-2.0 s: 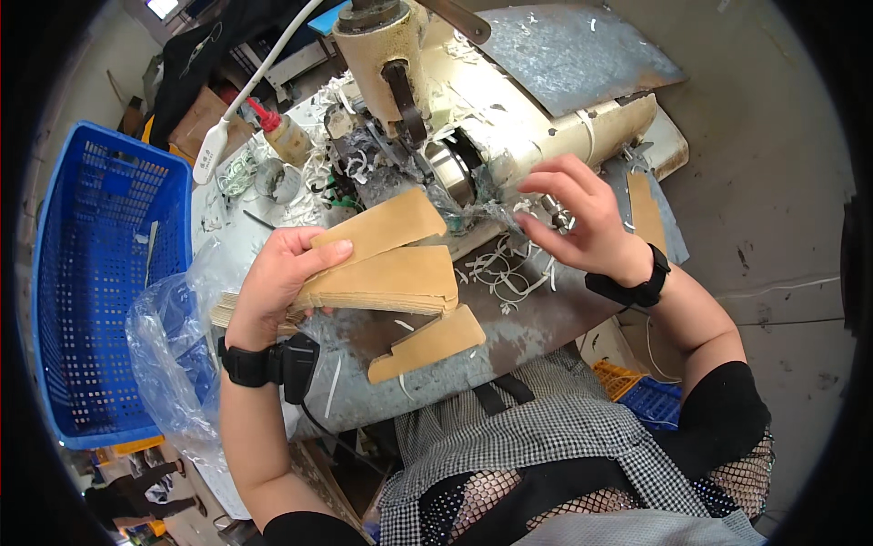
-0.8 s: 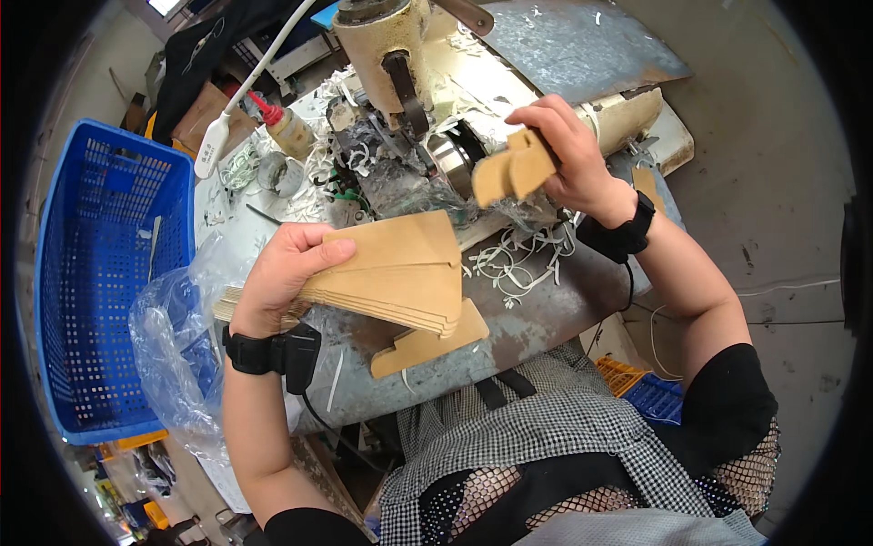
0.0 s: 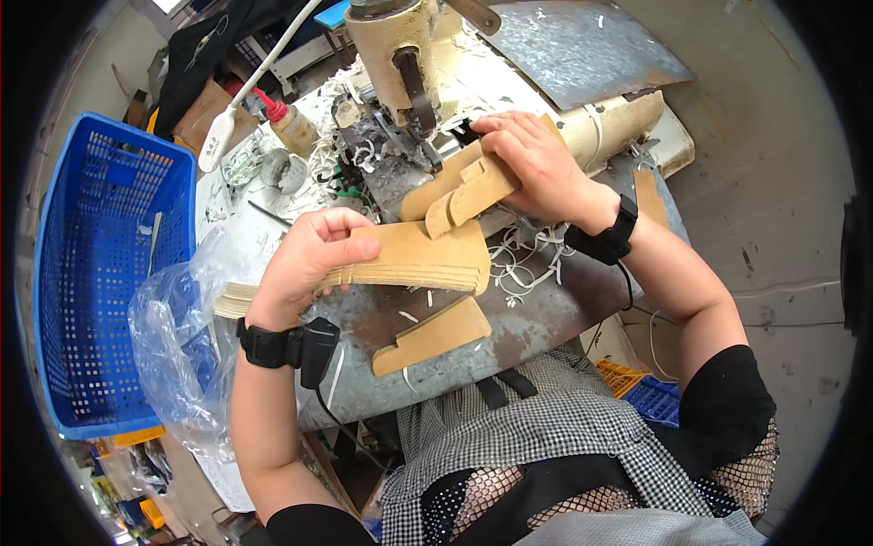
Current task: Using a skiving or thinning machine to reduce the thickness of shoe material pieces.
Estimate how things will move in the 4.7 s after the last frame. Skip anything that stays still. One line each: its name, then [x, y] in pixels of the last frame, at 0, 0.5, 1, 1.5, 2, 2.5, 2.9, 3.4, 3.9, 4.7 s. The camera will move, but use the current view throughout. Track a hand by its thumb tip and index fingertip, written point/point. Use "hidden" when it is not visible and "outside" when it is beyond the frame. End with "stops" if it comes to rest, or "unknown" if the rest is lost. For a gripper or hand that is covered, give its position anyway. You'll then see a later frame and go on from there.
stack of tan shoe material strips: [409, 257] [407, 252] [406, 246] [385, 248] [389, 255] [389, 259] [397, 257] [396, 249] [400, 240] [387, 245]
bunch of tan strips with white backs: [480, 186] [488, 191] [497, 193] [504, 222] [514, 214] [513, 196] [487, 189] [481, 190] [489, 204] [519, 219]
left hand: [375, 231]/[374, 243] [371, 216]/[373, 237] [372, 218]/[375, 231] [349, 227]/[349, 246] [349, 239]/[352, 242] [347, 237]/[354, 241] [367, 233]/[368, 233] [372, 224]/[373, 230] [381, 219]/[379, 225] [360, 229]/[362, 237]
right hand: [493, 175]/[483, 146] [499, 184]/[488, 151] [498, 184]/[489, 152] [514, 198]/[500, 169] [515, 188]/[507, 158] [517, 175]/[514, 140] [506, 169]/[492, 142] [499, 173]/[490, 145] [500, 181]/[489, 155] [511, 192]/[510, 152]

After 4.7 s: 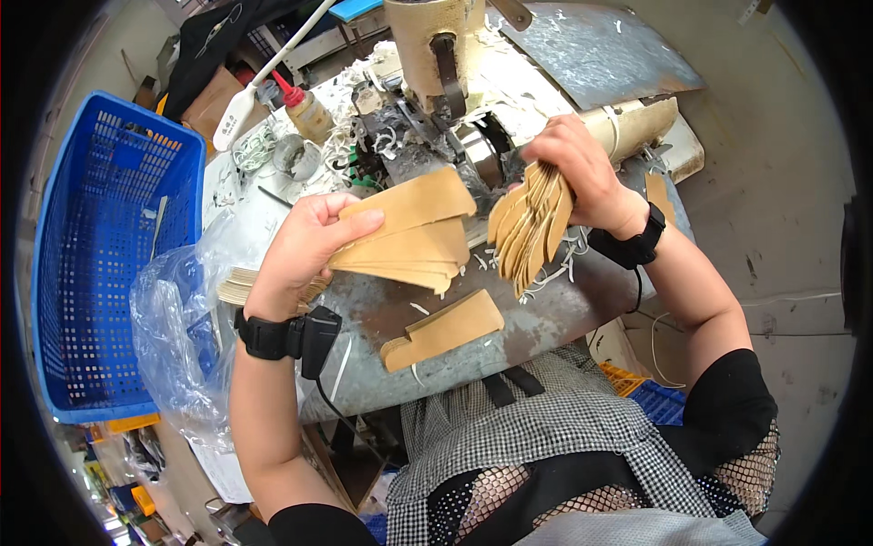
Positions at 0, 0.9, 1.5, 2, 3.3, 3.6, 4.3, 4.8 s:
stack of tan shoe material strips: [402, 235] [406, 232] [410, 222] [410, 207] hidden hidden hidden hidden
bunch of tan strips with white backs: [536, 214] [497, 198] [509, 211] [538, 220] [578, 192] [544, 182] [584, 61] [602, 66]
left hand: [376, 218]/[377, 227] [404, 222]/[394, 219] [405, 201]/[398, 205] [397, 203]/[390, 197] [572, 283]/[557, 243] [553, 281]/[532, 226] [453, 364]/[443, 317] [428, 366]/[428, 333]
right hand: [527, 187]/[530, 147] [520, 185]/[497, 153] [519, 197]/[503, 164] [541, 195]/[531, 161] [577, 207]/[533, 182] [532, 242]/[540, 167] [587, 66]/[590, 64] [550, 246]/[536, 203]

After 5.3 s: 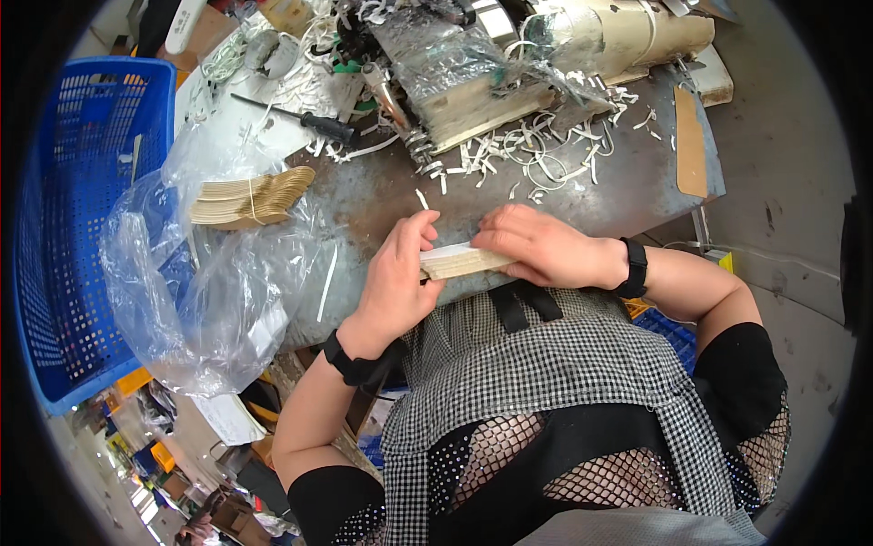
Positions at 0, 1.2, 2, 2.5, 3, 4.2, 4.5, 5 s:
stack of tan shoe material strips: [461, 259] [459, 154] [441, 216] [455, 215] [428, 221] [416, 141] [406, 115] [429, 148]
left hand: [443, 272]/[433, 216] [408, 128]/[411, 116] [385, 185]/[373, 169] [398, 175]/[388, 164] [351, 180]/[344, 177] [327, 110]/[331, 117] [321, 89]/[331, 97] [380, 115]/[395, 106]
right hand: [504, 269]/[477, 245] [523, 125]/[545, 119] outside outside outside outside [556, 25]/[556, 12] [572, 34]/outside

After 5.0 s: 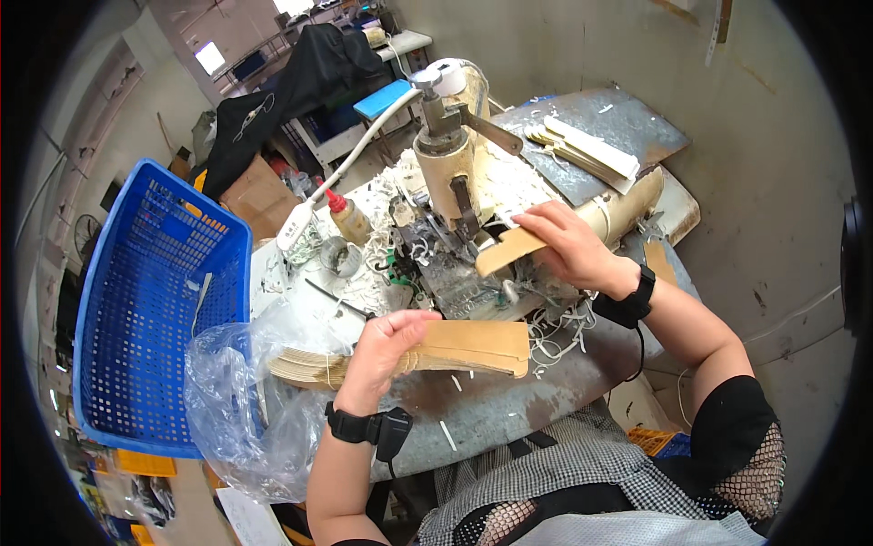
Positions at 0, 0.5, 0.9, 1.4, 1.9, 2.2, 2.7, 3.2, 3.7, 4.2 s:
stack of tan shoe material strips: [457, 347] [457, 363] [463, 368] [461, 355] [438, 356] [451, 342] [439, 344] [441, 330] [462, 346] [438, 328]
bunch of tan strips with white backs: [518, 246] [564, 203] [560, 225] [532, 271] [560, 301] [529, 293] [549, 235] [551, 281] [515, 264] [546, 277]
left hand: [426, 324]/[434, 315] [428, 342]/[422, 336] [429, 340]/[429, 330] [441, 343]/[433, 334] [405, 329]/[405, 327] [411, 313]/[414, 314] [401, 326]/[404, 311] [391, 304]/[394, 314] [427, 314]/[428, 315] [394, 309]/[394, 313]
right hand: [545, 246]/[518, 217] [567, 199]/[521, 194] [561, 228]/[519, 226] [521, 315]/[526, 310] [540, 281]/[546, 259] [529, 286]/[524, 258] [544, 249]/[542, 206] [537, 277]/[537, 248] [526, 262]/[519, 232] [537, 271]/[540, 241]

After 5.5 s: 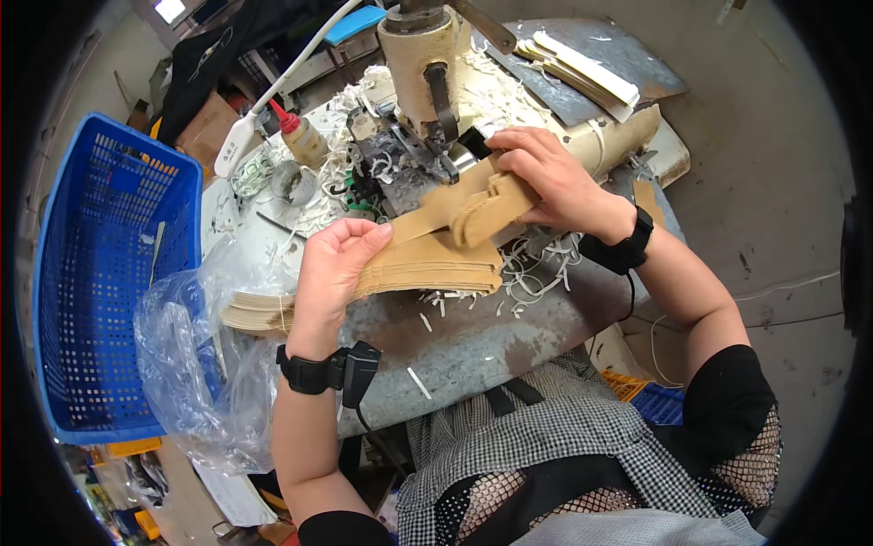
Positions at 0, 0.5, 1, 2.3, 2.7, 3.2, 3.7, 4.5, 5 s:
stack of tan shoe material strips: [423, 262] [404, 269] [430, 269] [430, 301] [407, 272] [417, 276] [408, 278] [411, 276] [406, 287]
bunch of tan strips with white backs: [496, 205] [529, 192] [498, 210] [514, 180] [528, 195] [502, 210] [528, 180] [529, 193] [539, 192]
left hand: [382, 232]/[377, 232] [357, 249]/[357, 240] [382, 223]/[382, 237] [398, 258]/[393, 263] [368, 235]/[364, 250] [382, 237]/[376, 249] [374, 251]/[380, 249] [373, 244]/[371, 244] [366, 247]/[365, 248]
right hand: [510, 202]/[507, 166] [523, 189]/[528, 151] [507, 202]/[502, 170] [518, 195]/[520, 151] [522, 197]/[524, 156] [513, 207]/[503, 171] [525, 197]/[527, 146] [529, 196]/[530, 150] [539, 179]/[540, 148]

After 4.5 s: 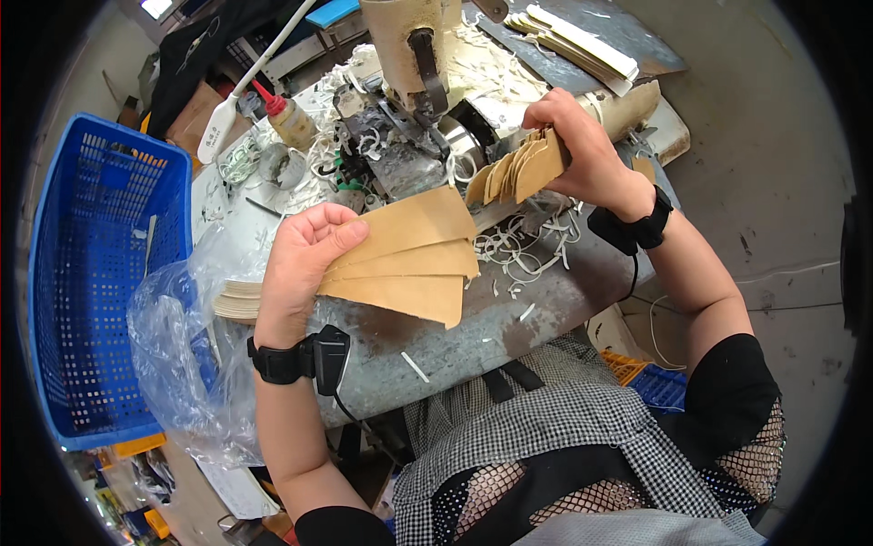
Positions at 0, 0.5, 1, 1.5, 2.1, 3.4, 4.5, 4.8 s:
stack of tan shoe material strips: [402, 257] [398, 269] [410, 224] [390, 242] [405, 243] hidden hidden hidden
bunch of tan strips with white backs: [525, 168] [536, 167] [519, 181] [522, 167] [514, 164] [553, 199] [529, 205] [610, 22]
left hand: [362, 224]/[361, 225] [354, 228]/[354, 229] [370, 198]/[367, 204] [361, 209]/[362, 217] [375, 228]/[376, 230] [524, 260]/[536, 232] [548, 275]/[525, 235] [533, 295]/[525, 266]
right hand: [525, 171]/[526, 124] [535, 154]/[536, 121] [525, 172]/[515, 136] [529, 167]/[523, 120] [530, 173]/[518, 127] [555, 183]/[492, 180] [529, 258]/[507, 204] [600, 31]/[587, 23]

